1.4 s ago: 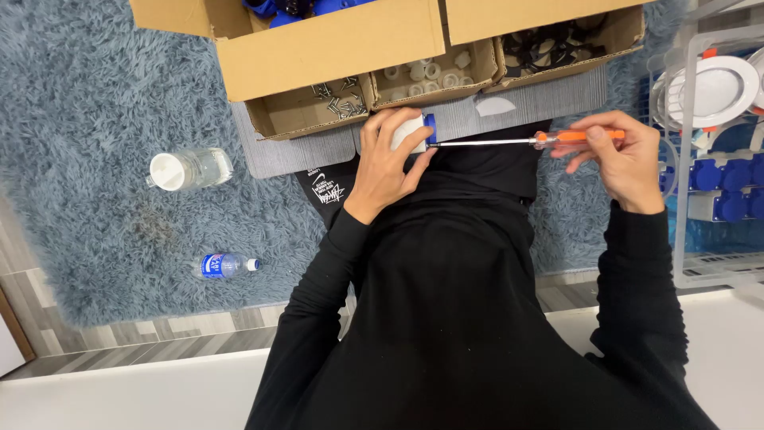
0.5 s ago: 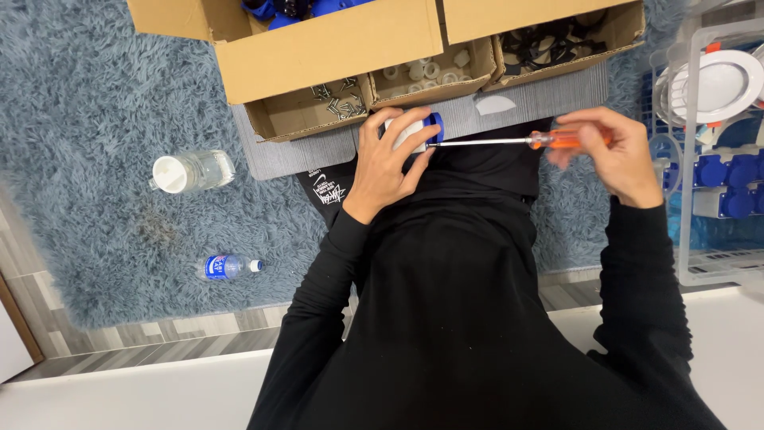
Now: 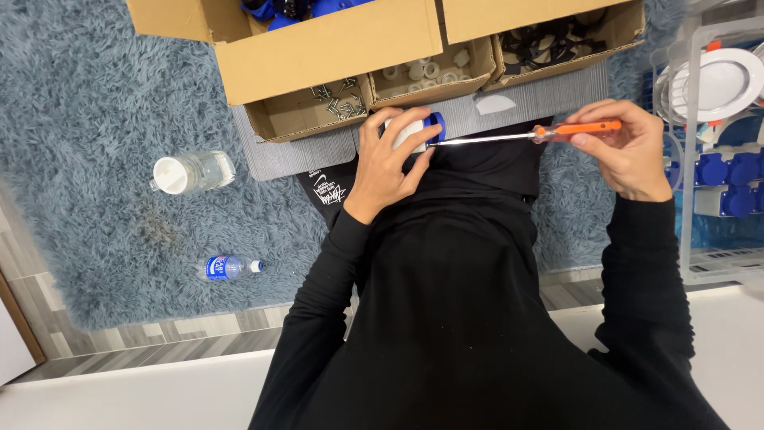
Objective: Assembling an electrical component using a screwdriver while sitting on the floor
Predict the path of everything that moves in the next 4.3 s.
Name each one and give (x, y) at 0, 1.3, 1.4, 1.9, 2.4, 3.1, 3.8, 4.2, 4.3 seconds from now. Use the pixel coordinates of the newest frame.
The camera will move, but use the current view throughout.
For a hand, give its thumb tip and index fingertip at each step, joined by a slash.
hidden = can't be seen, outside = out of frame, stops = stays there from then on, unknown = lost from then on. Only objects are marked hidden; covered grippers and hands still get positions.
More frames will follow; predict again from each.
right hand: (574, 140)/(585, 120) (570, 133)/(574, 118) (566, 139)/(571, 116) (574, 129)/(572, 120) (569, 120)/(564, 122) (569, 126)/(567, 121) (571, 121)/(565, 123) (570, 131)/(559, 115) (574, 115)/(561, 123)

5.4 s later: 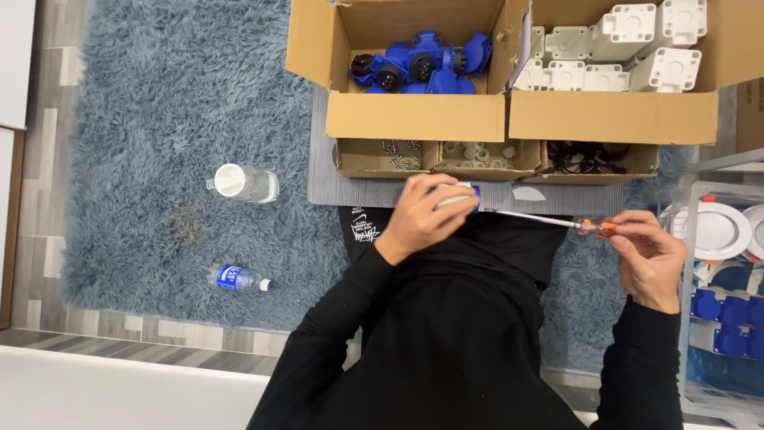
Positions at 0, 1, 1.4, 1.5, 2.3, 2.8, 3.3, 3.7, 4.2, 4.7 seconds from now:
orange-handled screwdriver: (577, 225) (585, 217) (582, 221) (582, 222) (571, 227) (564, 228) stops
left hand: (470, 207)/(476, 200) (479, 223)/(469, 182) (466, 211)/(472, 184) (463, 209)/(474, 190) (480, 215)/(479, 197) (478, 211)/(480, 199) stops
right hand: (611, 238)/(616, 230) (628, 229)/(633, 221) (632, 227)/(634, 224) (631, 228)/(633, 225) (614, 227)/(616, 222) (598, 231)/(592, 226) (599, 234)/(591, 216) (595, 230)/(594, 218) (594, 219)/(591, 216) (597, 221)/(584, 214)

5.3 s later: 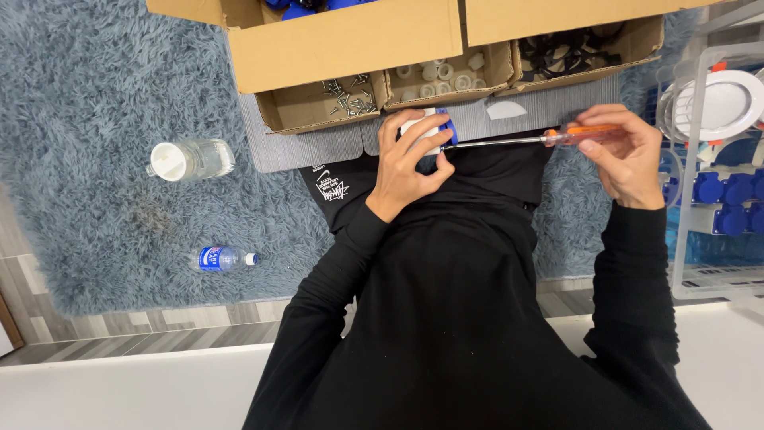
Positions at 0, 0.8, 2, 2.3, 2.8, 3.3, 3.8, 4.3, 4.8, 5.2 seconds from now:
orange-handled screwdriver: (546, 139) (545, 144) (557, 120) (543, 122) (528, 123) stops
blue socket with flip lid: (449, 128) (449, 129) (439, 145) (440, 139) (435, 151) (422, 148) (419, 145) (438, 174) (445, 175) (392, 156)
white plastic socket housing: (424, 131) (424, 131) (412, 149) (420, 144) (422, 146) (408, 149) (413, 146) (419, 143) stops
left hand: (439, 150)/(450, 136) (440, 148)/(449, 135) (355, 106)/(337, 110) (437, 169)/(440, 138) (435, 173)/(431, 149) (434, 169)/(441, 133) (430, 168)/(432, 142) (453, 204)/(451, 173) (458, 203)/(448, 168) (413, 183)/(389, 146)
right hand: (581, 142)/(590, 125) (582, 129)/(574, 129) (597, 127)/(595, 117) (573, 140)/(577, 118) (559, 131)/(559, 121) (556, 133)/(557, 121) (534, 153)/(540, 144) (467, 153)/(452, 138) (488, 151)/(483, 146) (658, 63)/(656, 62)

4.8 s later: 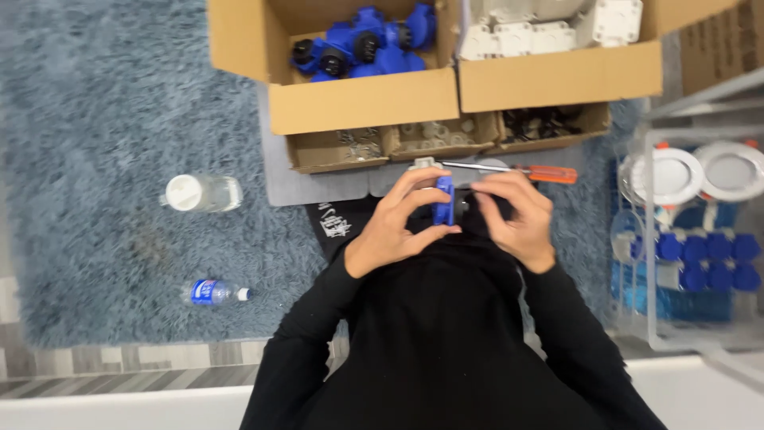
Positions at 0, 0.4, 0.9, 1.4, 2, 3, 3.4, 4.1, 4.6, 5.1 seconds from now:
orange-handled screwdriver: (516, 171) (516, 171) (516, 171) (501, 172) (480, 192) (442, 200) (442, 198) (438, 196) (432, 209) (435, 203)
blue socket with flip lid: (446, 201) (405, 182) (385, 184) (381, 174) (382, 179) (378, 186) (364, 179) (377, 181) (375, 187) (362, 177)
left hand: (456, 227)/(449, 195) (420, 207)/(402, 175) (375, 188)/(382, 161) (354, 167)/(378, 150) (354, 165)/(386, 158) (379, 168)/(397, 173) (352, 161)/(377, 163) (368, 153)/(392, 163) (374, 164)/(392, 173) (353, 156)/(377, 161)
right hand: (480, 188)/(477, 183) (608, 128)/(606, 127) (510, 191)/(517, 167) (509, 178)/(506, 168) (502, 200)/(486, 191) (463, 206)/(443, 196) (464, 201)/(445, 192) (467, 200)/(444, 192) (451, 215)/(431, 201) (457, 207)/(437, 195)

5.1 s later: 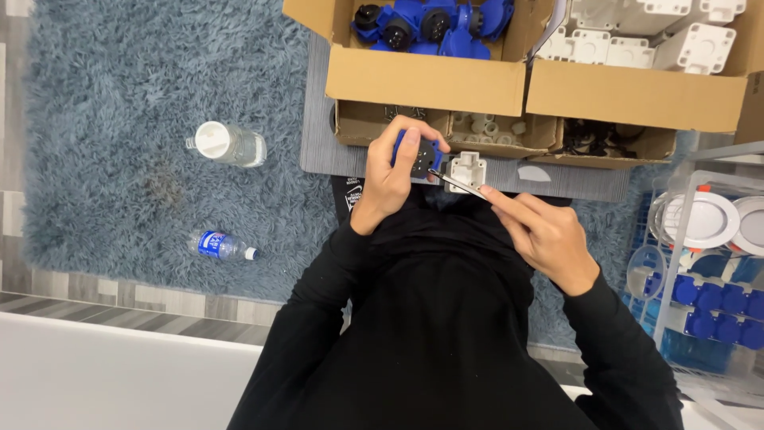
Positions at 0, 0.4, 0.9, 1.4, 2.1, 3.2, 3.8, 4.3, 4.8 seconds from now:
orange-handled screwdriver: (485, 197) (483, 196) (481, 199) (482, 214) (477, 231) hidden (474, 207) stops
blue socket with flip lid: (419, 155) (424, 158) (428, 163) (428, 171) (396, 143) (436, 174) (452, 186) (452, 192) (457, 185)
left hand: (414, 131)/(436, 142) (421, 129)/(442, 143) (428, 132)/(446, 150) (431, 146)/(446, 158) (382, 132)/(402, 121) (418, 153)/(454, 145) (436, 166)/(470, 167) (442, 168)/(467, 185) (461, 197)/(470, 156)
right hand: (501, 206)/(484, 189) (504, 202)/(482, 189) (494, 208)/(478, 196) (486, 217)/(471, 205) (480, 233)/(477, 227) (415, 205)/(449, 148) (508, 178)/(484, 158) (521, 167)/(485, 162) (449, 199)/(473, 169)

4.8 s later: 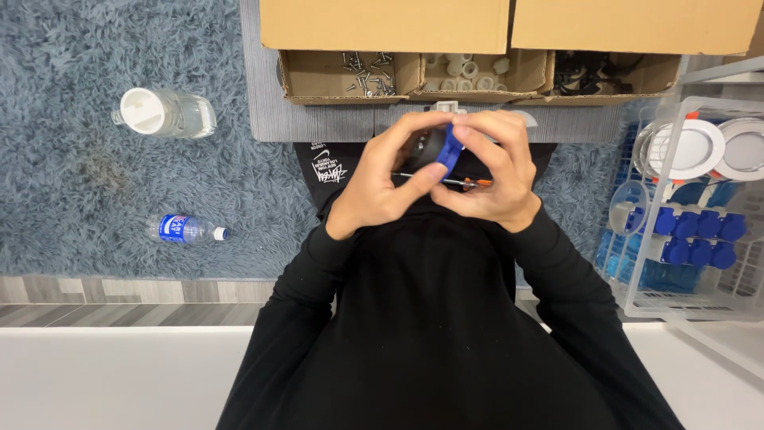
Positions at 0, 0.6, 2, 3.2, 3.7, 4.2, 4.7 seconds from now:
blue socket with flip lid: (439, 149) (445, 139) (441, 131) hidden hidden hidden hidden
white plastic socket housing: (449, 109) (449, 109) hidden (442, 123) (443, 146) (455, 152) (450, 152)
left hand: (446, 165)/(453, 112) (462, 181)/(438, 98) (439, 160)/(430, 107) outside (416, 157)/(409, 106) (441, 178)/(430, 111) (437, 181)/(434, 112)
right hand: (431, 164)/(457, 128) (472, 142)/(473, 110) (474, 137)/(473, 105) (432, 152)/(439, 136) (450, 173)/(458, 168) (474, 183)/(491, 99) (453, 195)/(467, 123)

